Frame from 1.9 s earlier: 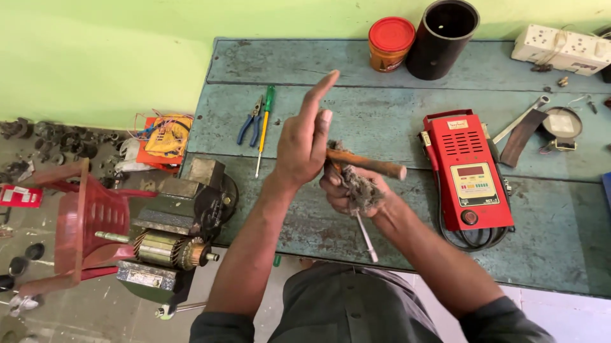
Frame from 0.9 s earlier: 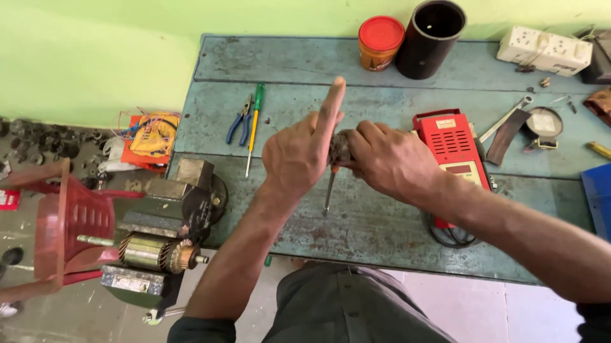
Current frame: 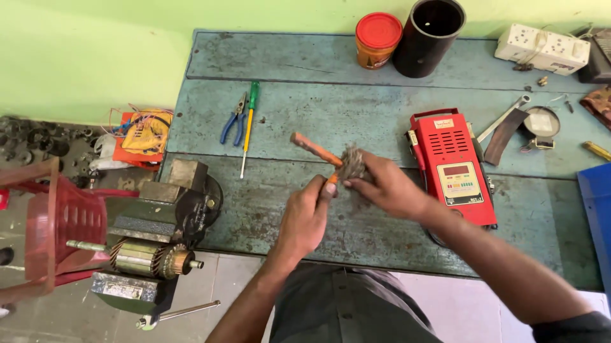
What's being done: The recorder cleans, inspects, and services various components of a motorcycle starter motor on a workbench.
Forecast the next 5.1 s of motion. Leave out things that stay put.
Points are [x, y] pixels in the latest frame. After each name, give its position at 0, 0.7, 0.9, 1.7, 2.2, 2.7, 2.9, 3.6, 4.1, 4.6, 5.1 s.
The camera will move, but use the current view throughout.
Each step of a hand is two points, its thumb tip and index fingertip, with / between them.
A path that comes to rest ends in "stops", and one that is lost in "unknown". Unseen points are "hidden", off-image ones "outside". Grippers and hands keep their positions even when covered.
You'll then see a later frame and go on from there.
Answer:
orange T-handle socket wrench: [334, 177] [338, 182] [340, 161] [332, 163] [336, 169] [332, 166] [333, 170] [324, 178] [342, 199] [369, 238] [351, 202]
grey cotton waste rag: [355, 167] [373, 200] [360, 159] [415, 161] [377, 198] [357, 177] [374, 206] [341, 176] [361, 158] [385, 121] [359, 171]
left hand: [332, 183]/[330, 193] [332, 188]/[322, 190] [338, 167]/[331, 184] [325, 169]/[322, 184] [329, 173]/[324, 187] [325, 170]/[321, 188] [328, 174]/[319, 185] [321, 183]/[315, 192] [339, 201]/[330, 205] [359, 241]/[350, 236] [351, 207]/[337, 208]
right hand: [348, 184]/[349, 175] [358, 188]/[357, 196] [352, 174]/[356, 162] [402, 163]/[405, 148] [362, 166]/[358, 181] [357, 181]/[358, 164] [367, 172]/[356, 188] [339, 186]/[346, 167] [370, 162]/[370, 147] [384, 104]/[385, 109] [352, 181]/[365, 142]

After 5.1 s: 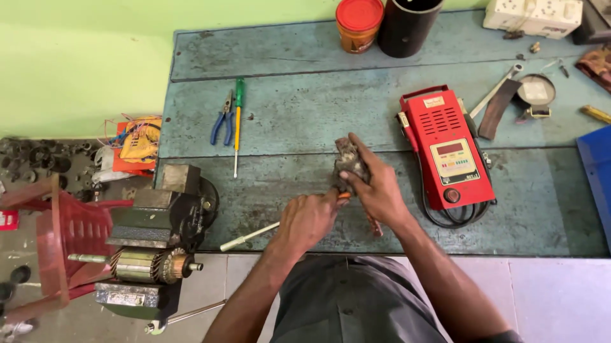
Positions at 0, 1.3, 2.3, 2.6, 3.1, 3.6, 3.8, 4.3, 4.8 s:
orange T-handle socket wrench: [344, 195] [359, 202] [349, 196] [327, 193] [300, 172] [294, 174] [295, 165] [302, 153] [311, 151]
grey cotton waste rag: [348, 164] [366, 158] [372, 153] [380, 142] [343, 127] [331, 123] [336, 130] [330, 124] [337, 120]
left hand: [344, 201]/[331, 202] [357, 207]/[344, 205] [361, 220]/[342, 191] [349, 192]/[338, 184] [305, 155]/[319, 168] [304, 148]/[317, 162] [301, 146]/[308, 167] [305, 135]/[330, 136] [296, 148]/[331, 121]
right hand: [343, 175]/[352, 134] [362, 162]/[360, 147] [386, 137]/[376, 139] [399, 139]/[390, 116] [331, 142]/[338, 121] [323, 136]/[331, 119] [319, 141]/[332, 132] [333, 131]/[326, 119] [334, 116]/[332, 116]

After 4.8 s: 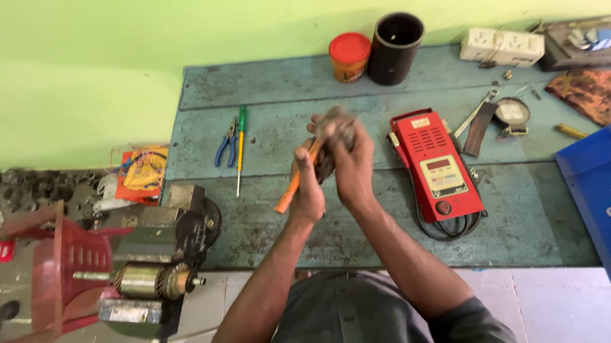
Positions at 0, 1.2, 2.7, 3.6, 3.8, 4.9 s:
orange T-handle socket wrench: [311, 160] [312, 171] [296, 200] stops
grey cotton waste rag: [335, 131] [335, 150] [321, 161] [305, 169] [290, 190] [293, 173]
left hand: [298, 156]/[329, 133] [307, 170]/[332, 146] [284, 201]/[289, 202] [285, 206]/[280, 198] stops
right hand: [332, 128]/[330, 128] [316, 148]/[322, 146] [307, 163]/[316, 153] [300, 177]/[300, 169] [294, 194]/[287, 185] [287, 172]/[289, 167]

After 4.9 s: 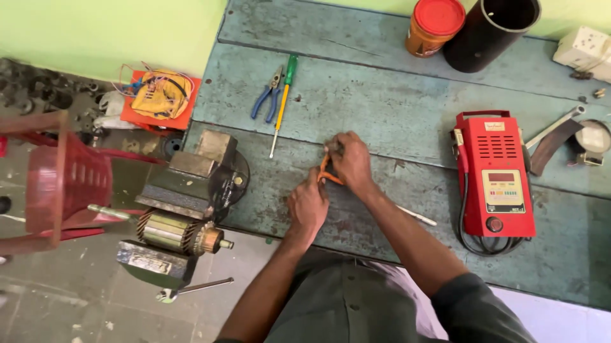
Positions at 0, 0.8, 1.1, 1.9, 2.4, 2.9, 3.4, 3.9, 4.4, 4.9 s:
orange T-handle socket wrench: [331, 178] [331, 181] [332, 181] [333, 183] [328, 178] [324, 177] [332, 184] [331, 196] [346, 215] [352, 190]
grey cotton waste rag: [335, 150] [340, 143] [342, 142] [341, 140] [326, 175] [328, 183] [390, 209] [410, 178] [341, 121] [381, 195]
left hand: [322, 181]/[318, 173] [321, 185]/[317, 174] [321, 184]/[318, 172] [323, 187]/[319, 176] [314, 186]/[316, 176] [314, 186]/[319, 173] [318, 185]/[318, 174] [316, 172]/[319, 175] [338, 230]/[328, 225] [361, 203]/[352, 204]
right hand: [329, 148]/[332, 142] [335, 145]/[336, 144] [335, 141]/[339, 141] [338, 143]/[341, 140] [336, 184]/[330, 168] [334, 182]/[328, 173] [392, 208]/[396, 203] [406, 174]/[415, 162] [337, 130]/[343, 116] [378, 196]/[382, 186]

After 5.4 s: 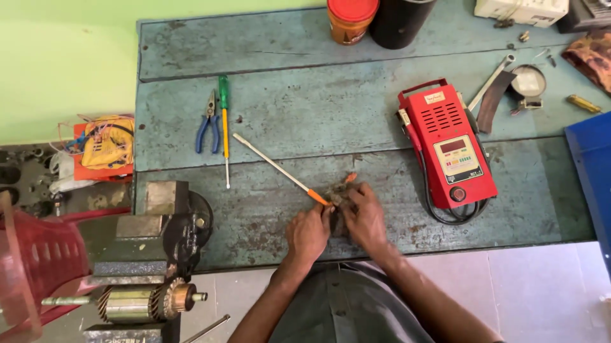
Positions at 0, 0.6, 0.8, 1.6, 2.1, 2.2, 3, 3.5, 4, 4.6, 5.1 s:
orange T-handle socket wrench: [318, 197] [320, 197] [318, 196] [319, 193] [320, 191] [319, 192] [321, 190] [305, 209] [311, 205] stops
grey cotton waste rag: [340, 198] [352, 176] [339, 199] [362, 174] [342, 192] [355, 169] [416, 151] [322, 159] [307, 164] [308, 172] [304, 193]
left hand: [331, 209]/[323, 208] [333, 209]/[324, 207] [333, 207]/[324, 209] [334, 206]/[325, 205] [333, 204]/[324, 203] [333, 204]/[323, 205] [320, 204]/[306, 202] [292, 209]/[286, 209] [301, 209]/[292, 210] [301, 209]/[293, 207] [303, 209]/[297, 204]
right hand: [350, 201]/[347, 185] [354, 177]/[356, 170] [343, 198]/[339, 187] [356, 171]/[362, 164] [348, 185]/[352, 178] [353, 174]/[355, 166] [433, 136]/[442, 125] [319, 162]/[321, 149] [312, 169]/[309, 160] [313, 176]/[311, 167] [311, 188]/[308, 177]

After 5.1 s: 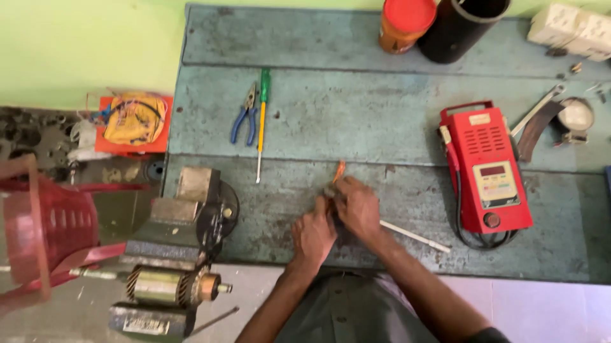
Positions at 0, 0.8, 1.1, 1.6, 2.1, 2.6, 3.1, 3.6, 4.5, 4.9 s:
grey cotton waste rag: [332, 194] [338, 192] [359, 163] [340, 192] [336, 194] [329, 212] [322, 212] [319, 231] [313, 253] [382, 202]
left hand: [330, 211]/[324, 205] [331, 209]/[325, 202] [324, 206]/[325, 215] [345, 177]/[331, 168] [344, 174]/[333, 163] [343, 177]/[331, 172] [344, 173]/[332, 170] [348, 173]/[334, 171] [346, 172]/[334, 172] [361, 188]/[364, 169]
right hand: [339, 190]/[337, 179] [342, 189]/[340, 177] [351, 164]/[358, 154] [338, 203]/[336, 197] [342, 204]/[338, 196] [335, 217]/[329, 207] [320, 217]/[316, 208] [317, 233]/[314, 223] [316, 254]/[317, 247] [404, 208]/[395, 192]

